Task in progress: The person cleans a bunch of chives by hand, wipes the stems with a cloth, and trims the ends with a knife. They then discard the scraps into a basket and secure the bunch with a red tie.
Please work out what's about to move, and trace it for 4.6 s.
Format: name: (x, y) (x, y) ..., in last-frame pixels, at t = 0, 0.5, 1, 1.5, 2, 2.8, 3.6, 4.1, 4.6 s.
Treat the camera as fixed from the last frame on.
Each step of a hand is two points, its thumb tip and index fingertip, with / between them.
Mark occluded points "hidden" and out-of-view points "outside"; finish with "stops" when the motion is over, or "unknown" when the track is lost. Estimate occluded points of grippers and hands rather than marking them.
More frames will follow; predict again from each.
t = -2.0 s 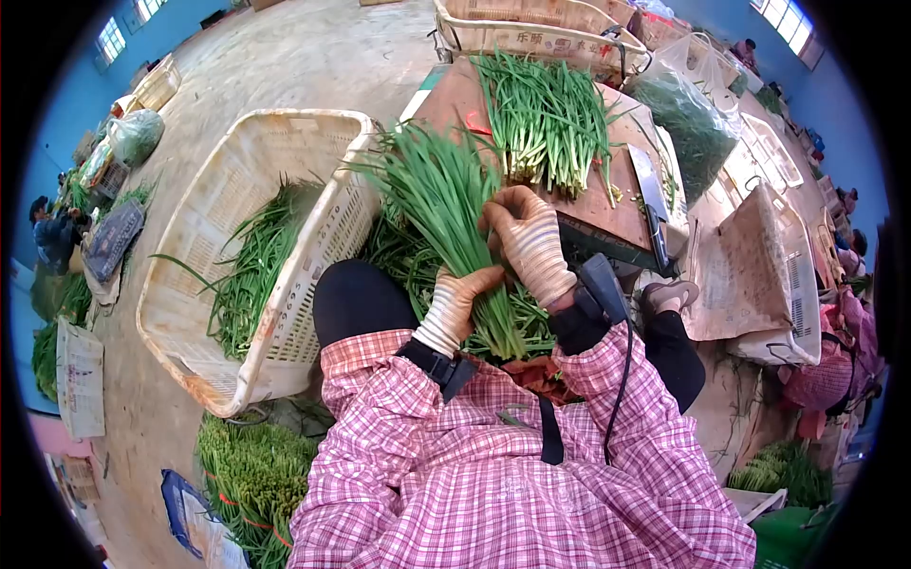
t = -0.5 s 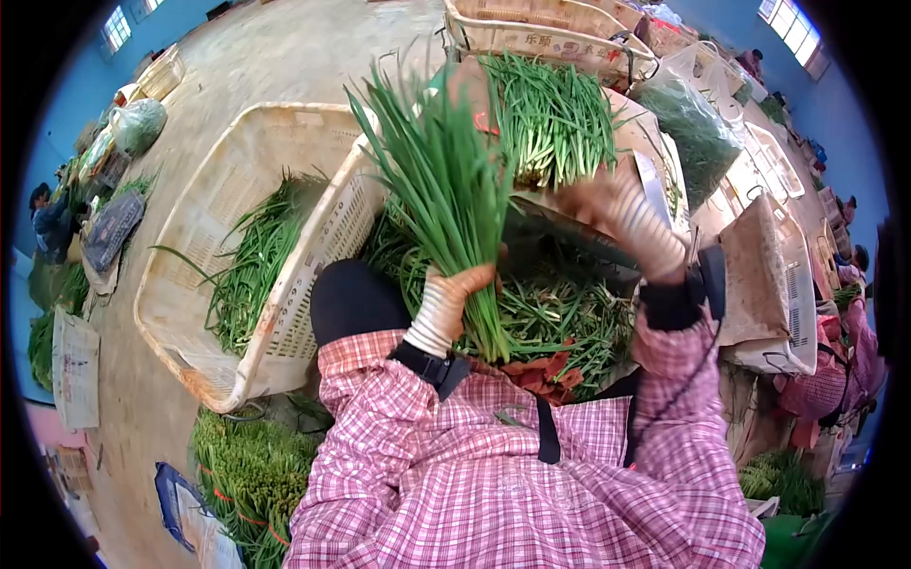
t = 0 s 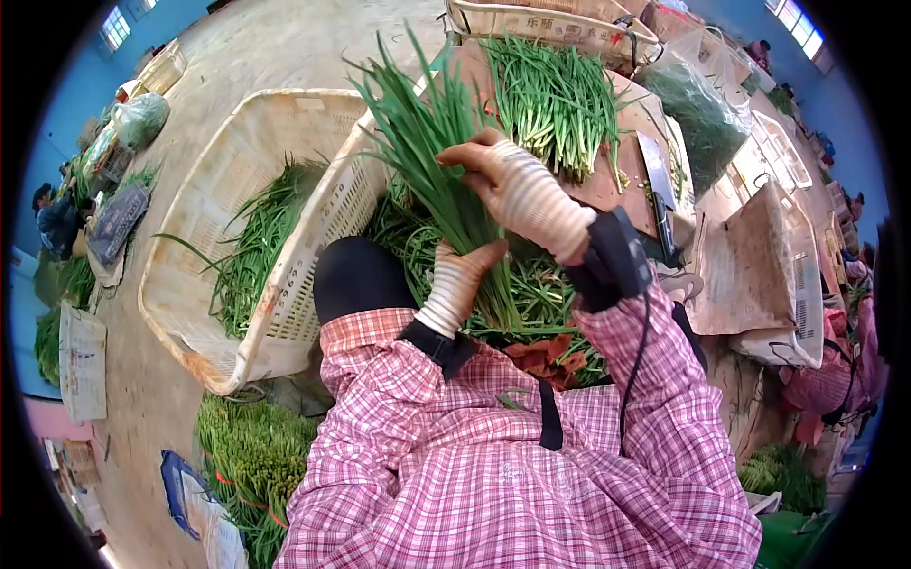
bunch of green chives: (448, 192) (452, 179) (479, 190) (486, 187) (368, 158) (400, 160) (401, 164) (565, 40) (564, 90)
left hand: (501, 243)/(494, 226) (503, 246)/(499, 229) (509, 258)/(507, 240) (511, 260)/(506, 243) (391, 167)/(405, 158) (439, 167)/(447, 150) (473, 180)/(468, 157) (595, 39)/(571, 40) (562, 79)/(558, 57)
right hand: (472, 182)/(453, 162) (472, 203)/(457, 168) (499, 156)/(501, 146) (485, 206)/(491, 192) (617, 131)/(613, 122) (534, 202)/(533, 173) (498, 260)/(516, 193) (545, 128)/(543, 126) (555, 128)/(553, 126)

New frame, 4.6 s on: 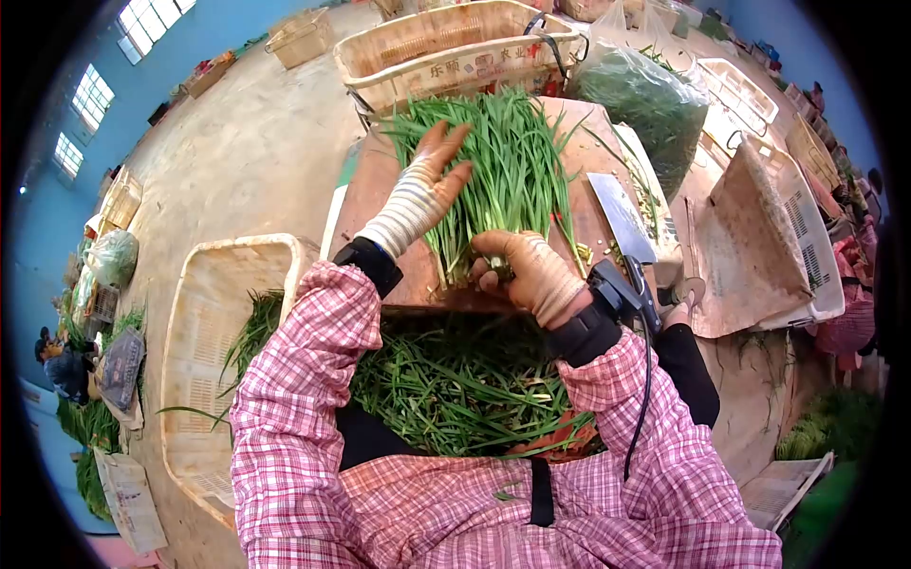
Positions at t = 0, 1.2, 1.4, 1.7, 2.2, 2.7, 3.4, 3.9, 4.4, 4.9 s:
left hand: (470, 168)/(460, 132) (433, 152)/(441, 145) (442, 167)/(447, 151) (509, 201)/(502, 174) (504, 210)/(482, 170) (504, 214)/(476, 161) (506, 216)/(479, 163) (507, 218)/(479, 164) (512, 222)/(479, 164) (500, 207)/(510, 185)
right hand: (476, 250)/(475, 245) (586, 153)/(593, 136) (536, 183)/(540, 163) (524, 209)/(523, 202) (516, 181)/(504, 173) (508, 166)/(515, 171) (506, 174)/(511, 176) (516, 167)/(520, 168) (514, 180)/(511, 171) (527, 158)/(529, 158)

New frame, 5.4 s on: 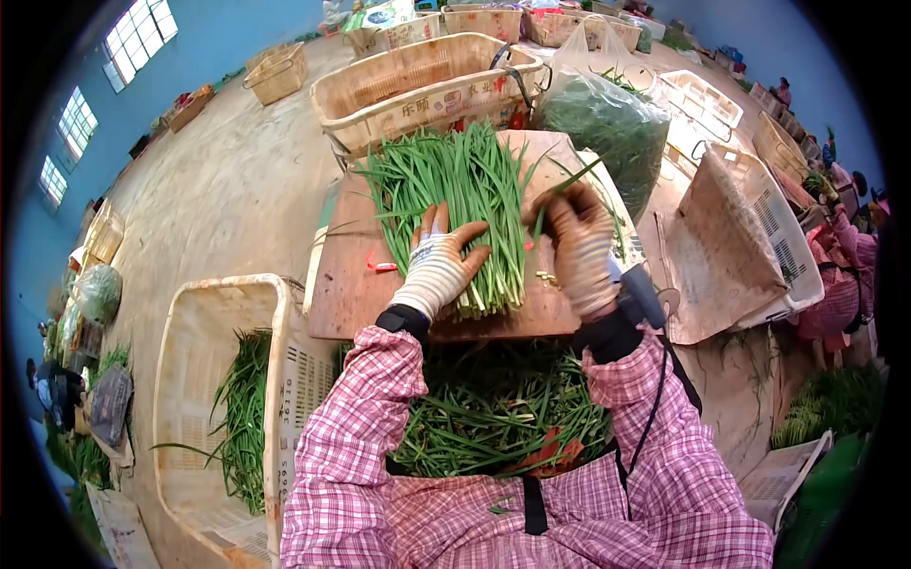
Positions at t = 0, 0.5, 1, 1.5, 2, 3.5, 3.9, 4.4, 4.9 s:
bunch of green chives: (463, 213) (454, 223) (454, 223) (453, 225) (439, 215) (463, 218) (418, 237) (416, 231) (405, 232)
red tie: (383, 266) (383, 266) (386, 267) (445, 257) (522, 247) (452, 228) (471, 247) (494, 227) (478, 224)
left hand: (484, 252)/(479, 226) (397, 223)/(383, 212) (382, 264)/(378, 256) (431, 238)/(412, 246) (407, 274)/(411, 277) (459, 234)/(459, 230) (481, 251)/(481, 244) (492, 228)/(491, 227) (490, 222)/(486, 227)
right hand: (549, 198)/(546, 198) (543, 238)/(546, 235) (546, 226)/(540, 228) (509, 223)/(509, 199) (441, 269)/(431, 252) (515, 198)/(511, 200) (471, 197)/(470, 201) (496, 198)/(497, 196) (501, 218)/(506, 217)

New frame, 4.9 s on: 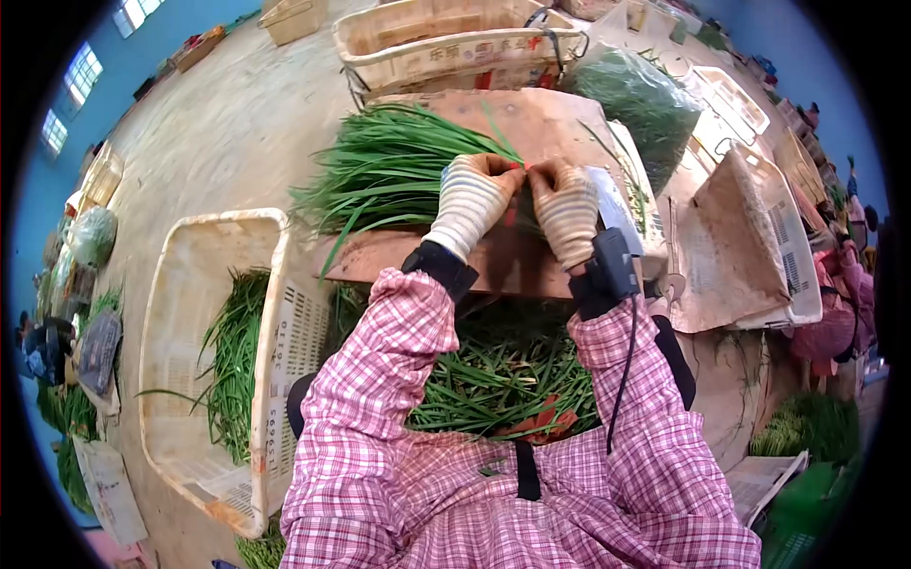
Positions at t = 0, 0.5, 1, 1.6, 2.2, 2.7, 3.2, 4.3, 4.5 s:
bunch of green chives: (427, 174) (437, 163) (445, 164) (445, 165) (440, 163) (441, 166) (448, 168) stops
red tie: (517, 171) (531, 180) (528, 183) (522, 164) (530, 166) hidden hidden (525, 206) (526, 201)
left hand: (523, 173)/(518, 177) (531, 155)/(522, 157) (530, 182)/(533, 164) (522, 179)/(509, 157) (525, 177)/(512, 170) (532, 156)/(525, 153) (519, 161)/(513, 155) (527, 171)/(531, 153) (530, 185)/(544, 160)
right hand: (534, 171)/(539, 171) (534, 194)/(535, 185) (525, 174)/(529, 174) (522, 164)/(527, 163) (529, 161)/(533, 164) (531, 158)/(532, 162) (525, 161)/(530, 158) (533, 191)/(535, 191) (531, 182)/(537, 184)

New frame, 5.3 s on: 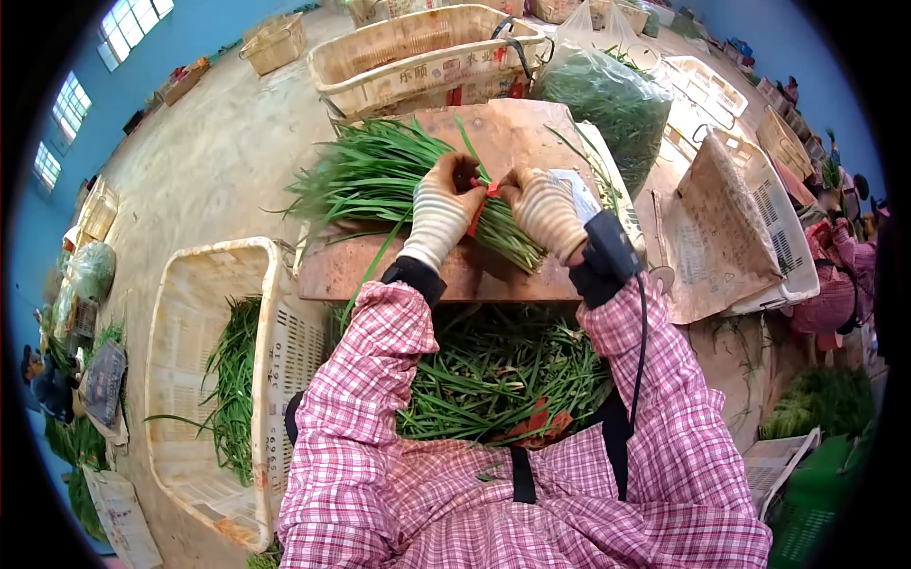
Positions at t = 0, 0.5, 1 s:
red tie: (488, 191) (485, 199) (473, 217)
left hand: (482, 189)/(473, 164) (479, 205)/(489, 184) (489, 182)/(482, 176)
right hand: (501, 190)/(506, 190) (501, 175)/(486, 163) (492, 201)/(493, 198)

